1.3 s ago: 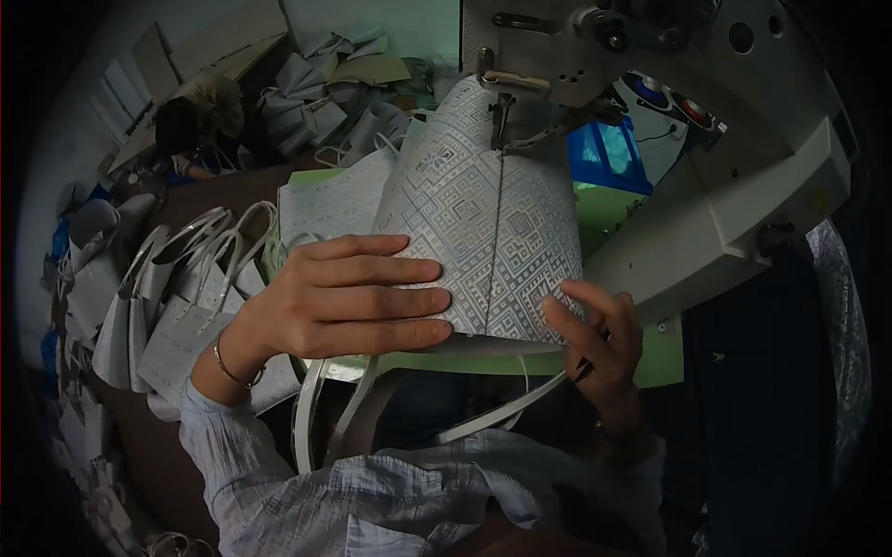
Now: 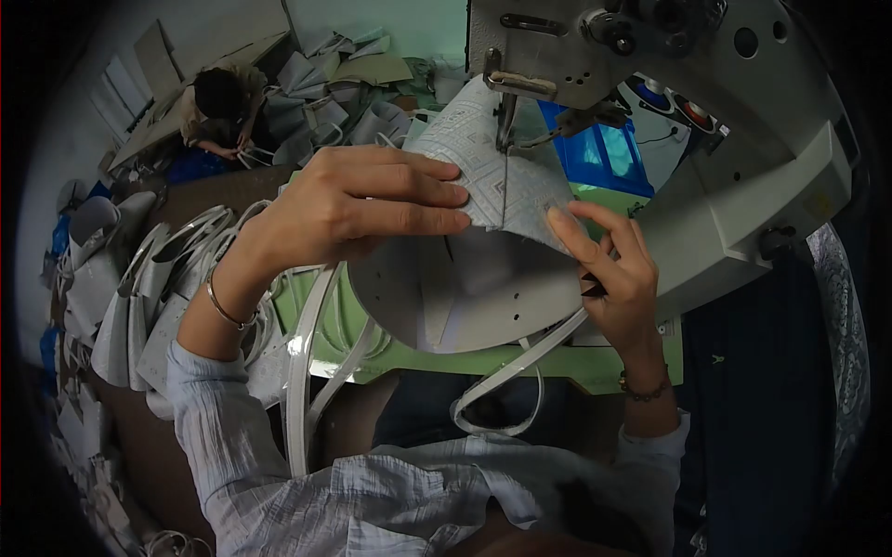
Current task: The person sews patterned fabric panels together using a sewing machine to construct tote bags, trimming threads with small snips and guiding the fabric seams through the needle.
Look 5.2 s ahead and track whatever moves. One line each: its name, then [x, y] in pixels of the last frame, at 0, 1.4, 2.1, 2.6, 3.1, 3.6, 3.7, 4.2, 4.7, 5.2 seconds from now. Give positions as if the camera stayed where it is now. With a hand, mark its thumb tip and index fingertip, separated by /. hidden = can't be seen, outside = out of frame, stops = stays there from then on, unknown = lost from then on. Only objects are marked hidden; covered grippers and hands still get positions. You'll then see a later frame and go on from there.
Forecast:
white patterned tote bag: [481, 216] [494, 246] [515, 268] [500, 282] [480, 281] [481, 260] [479, 260] [483, 258] [487, 264] [491, 253]
small black thread snips: [591, 284] [597, 215] [589, 299] [548, 430] [639, 282] hidden hidden hidden hidden hidden
left hand: [416, 218]/[456, 219] [410, 153]/[466, 145] [462, 383]/[495, 344] [450, 406]/[452, 402] [423, 276]/[409, 226] [475, 151]/[452, 151] [478, 149]/[455, 149] [478, 145]/[455, 142] [482, 139]/[461, 144] [487, 130]/[465, 136]
right hand: [572, 261]/[553, 217] [592, 200]/[560, 161] [579, 295]/[584, 227] [545, 405]/[546, 381] [581, 281]/[605, 270] [584, 177]/[602, 197] [585, 177]/[601, 197] [582, 178]/[606, 203] [587, 175]/[593, 191] [585, 278]/[607, 229]

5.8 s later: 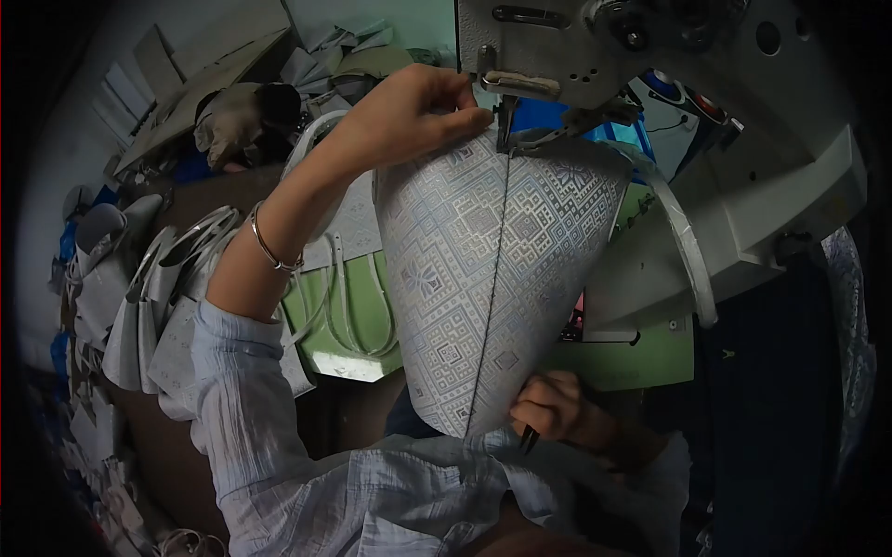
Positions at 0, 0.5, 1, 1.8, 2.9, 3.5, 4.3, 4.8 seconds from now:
white patterned tote bag: [495, 265] [499, 246] [496, 236] [492, 215] [494, 184] [497, 177] [513, 185] [514, 187]
small black thread snips: [530, 437] [539, 433] [551, 419] [569, 378] [586, 294] [590, 243] [589, 185] [589, 194]
left hand: [486, 121]/[460, 127] [447, 205]/[438, 108] [430, 379]/[443, 383] [440, 339]/[453, 342] [445, 261]/[468, 246] [443, 204]/[467, 196] [438, 153]/[470, 148] [440, 155]/[474, 144]
right hand: [509, 403]/[517, 407] [518, 399]/[527, 399] [526, 384]/[536, 380] [548, 345]/[548, 336] [563, 271]/[568, 249] [569, 225]/[570, 206] [573, 172]/[562, 155] [570, 178]/[561, 160]

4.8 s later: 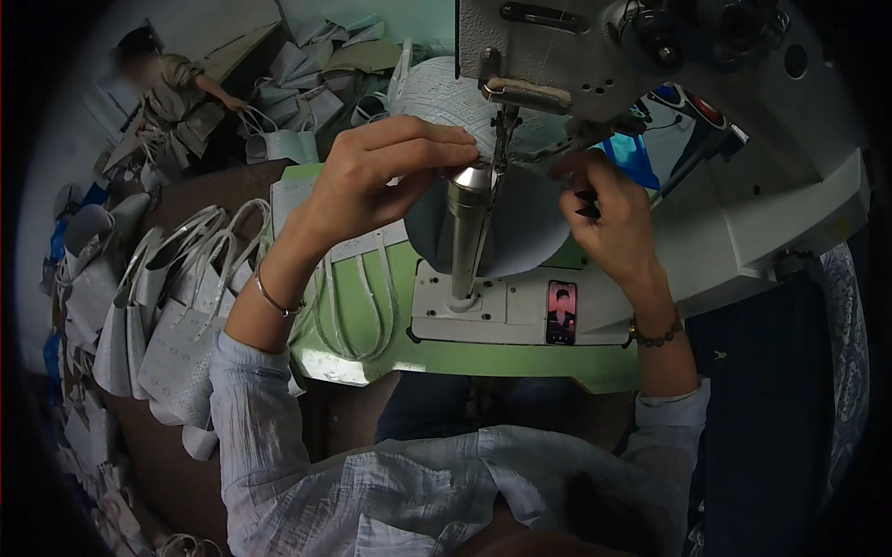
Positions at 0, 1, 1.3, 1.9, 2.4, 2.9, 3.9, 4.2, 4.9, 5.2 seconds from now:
white patterned tote bag: [509, 195] [493, 197] [459, 195] [505, 214] [545, 238] stops
white patterned tote bag: [355, 242] [355, 242] [355, 242] [339, 214] [357, 218] [365, 247] [374, 320] [363, 364] [452, 404] [438, 397]
small black thread snips: [588, 205] [584, 217] [545, 217] [534, 305] [403, 371] hidden hidden hidden hidden hidden
left hand: [430, 162]/[468, 152] [435, 170]/[469, 139] [432, 177]/[454, 137] [341, 291]/[325, 288] [315, 314]/[314, 312] [332, 335]/[348, 341] [249, 378]/[245, 384] [296, 397]/[300, 357] [477, 304]/[455, 326] [419, 337]/[413, 326]
right hand: [569, 187]/[560, 168] [560, 202]/[557, 171] [531, 208]/[524, 179] [518, 298]/[532, 298] [410, 370]/[398, 348] [393, 403]/[394, 393] [589, 401]/[584, 407] [568, 418]/[569, 429] [512, 335]/[513, 308] [483, 348]/[497, 347]

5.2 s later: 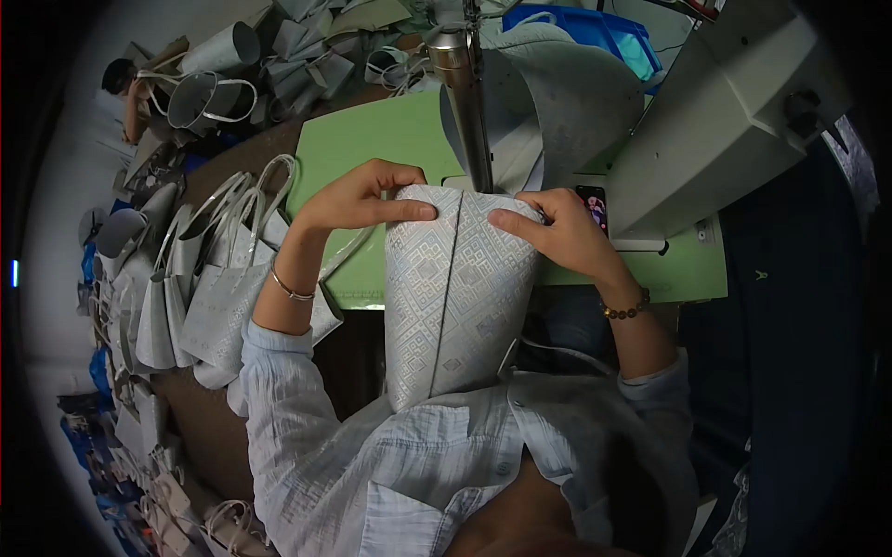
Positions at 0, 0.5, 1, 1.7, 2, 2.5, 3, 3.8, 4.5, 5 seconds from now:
white patterned tote bag: [551, 104] [551, 104] [551, 104] [551, 104] [551, 104] [551, 104] [551, 104] [517, 59] [413, 53] [371, 43]
white patterned tote bag: [457, 285] [481, 201] [482, 180] [482, 182] [482, 180] [485, 207] [488, 202] [477, 199] [477, 199] [482, 187]
small black thread snips: hidden [597, 49] [593, 41] [591, 39] [584, 31] [594, 58] [597, 48] [584, 51] [595, 118] hidden
left hand: [429, 217]/[424, 210] [454, 54]/[443, 43] [449, 32]/[443, 32] [448, 30]/[441, 32] [451, 24]/[441, 27] [458, 43]/[451, 45] [455, 38]/[453, 39] [494, 46]/[498, 41] [373, 35]/[361, 13] [462, 395]/[508, 330]
right hand: [496, 220]/[515, 226] [528, 55]/[542, 76] [528, 45]/[532, 52] [528, 42]/[535, 53] [525, 38]/[535, 47] [532, 60]/[537, 69] [532, 49]/[545, 64] [554, 52]/[554, 29] [579, 122]/[581, 98] [527, 231]/[526, 215]

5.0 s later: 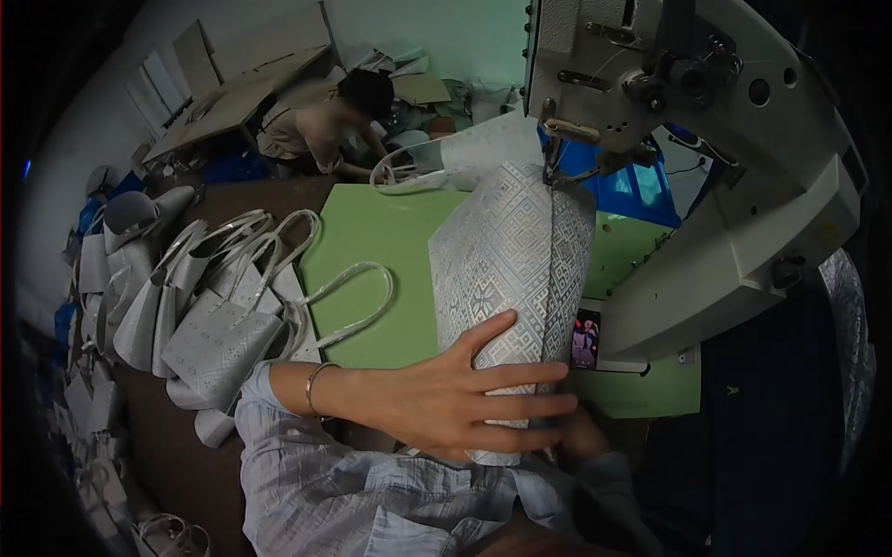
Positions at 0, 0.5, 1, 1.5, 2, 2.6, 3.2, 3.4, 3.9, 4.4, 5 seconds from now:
white patterned tote bag: [513, 292] [515, 340] [528, 292] [544, 288] [549, 311] [553, 300] [559, 277] [561, 268] [566, 260] [569, 255] [564, 248]
small black thread snips: hidden hidden hidden [583, 395] [610, 446] [620, 428] [632, 406] [636, 395] [645, 369] [651, 342] [653, 307]
left hand: [491, 469]/[546, 415] [494, 521]/[533, 412] [507, 427]/[534, 392] [508, 382]/[544, 369] [513, 431]/[532, 433] [521, 417]/[538, 418] [528, 378]/[547, 379] [529, 365]/[549, 365] [542, 333]/[561, 330] [540, 300]/[569, 295] [541, 263]/[569, 255]
right hand: [532, 335]/[533, 320] [569, 356]/[565, 347] [630, 287]/[620, 281] [561, 386]/[580, 372] [581, 422]/[585, 422] [592, 405]/[595, 396] [607, 372]/[611, 362] [610, 361]/[613, 349] [612, 345]/[622, 320] [621, 319]/[626, 293] [626, 292]/[628, 257]

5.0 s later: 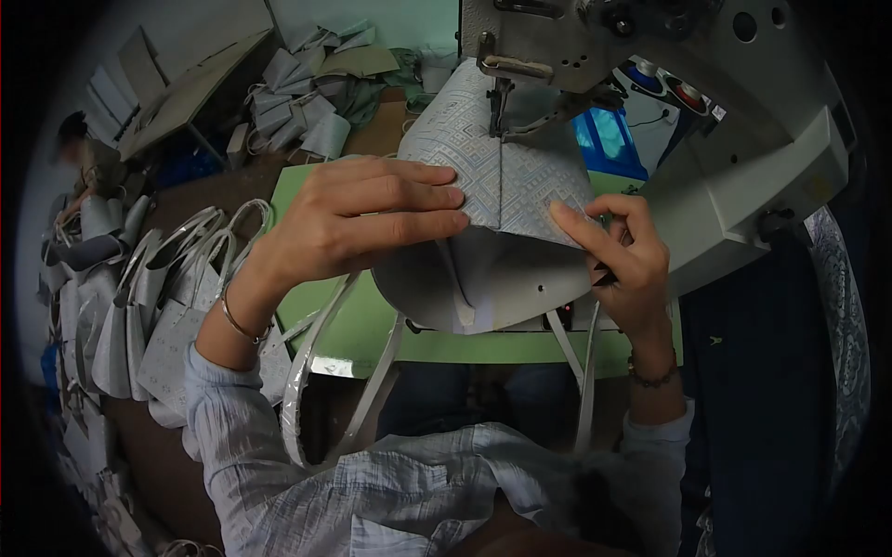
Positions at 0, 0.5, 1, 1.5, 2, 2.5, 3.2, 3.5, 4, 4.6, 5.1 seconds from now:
white patterned tote bag: [491, 202] [483, 206] [482, 217] [483, 227] [499, 267] [487, 284] [453, 266] [458, 264] [465, 264] [471, 251] [464, 249]
small black thread snips: [604, 276] [604, 237] [597, 208] [586, 191] [564, 264] [577, 395] [603, 165] [610, 157] [614, 151] [631, 244] [512, 427]
left hand: [421, 233]/[457, 217] [415, 182]/[452, 182] [401, 148]/[454, 146] [404, 144]/[446, 129] [449, 260]/[462, 200] [415, 420]/[411, 410] [419, 142]/[403, 136] [433, 126]/[410, 122] [439, 126]/[417, 128] [454, 106]/[427, 114] [447, 98]/[420, 106]
right hand: [567, 255]/[559, 209] [579, 221]/[555, 173] [586, 192]/[550, 151] [580, 181]/[545, 144] [562, 259]/[559, 197] [543, 357]/[549, 310] [553, 154]/[584, 182] [559, 148]/[589, 177] [567, 149]/[579, 163] [566, 233]/[585, 180] [490, 393]/[498, 398]

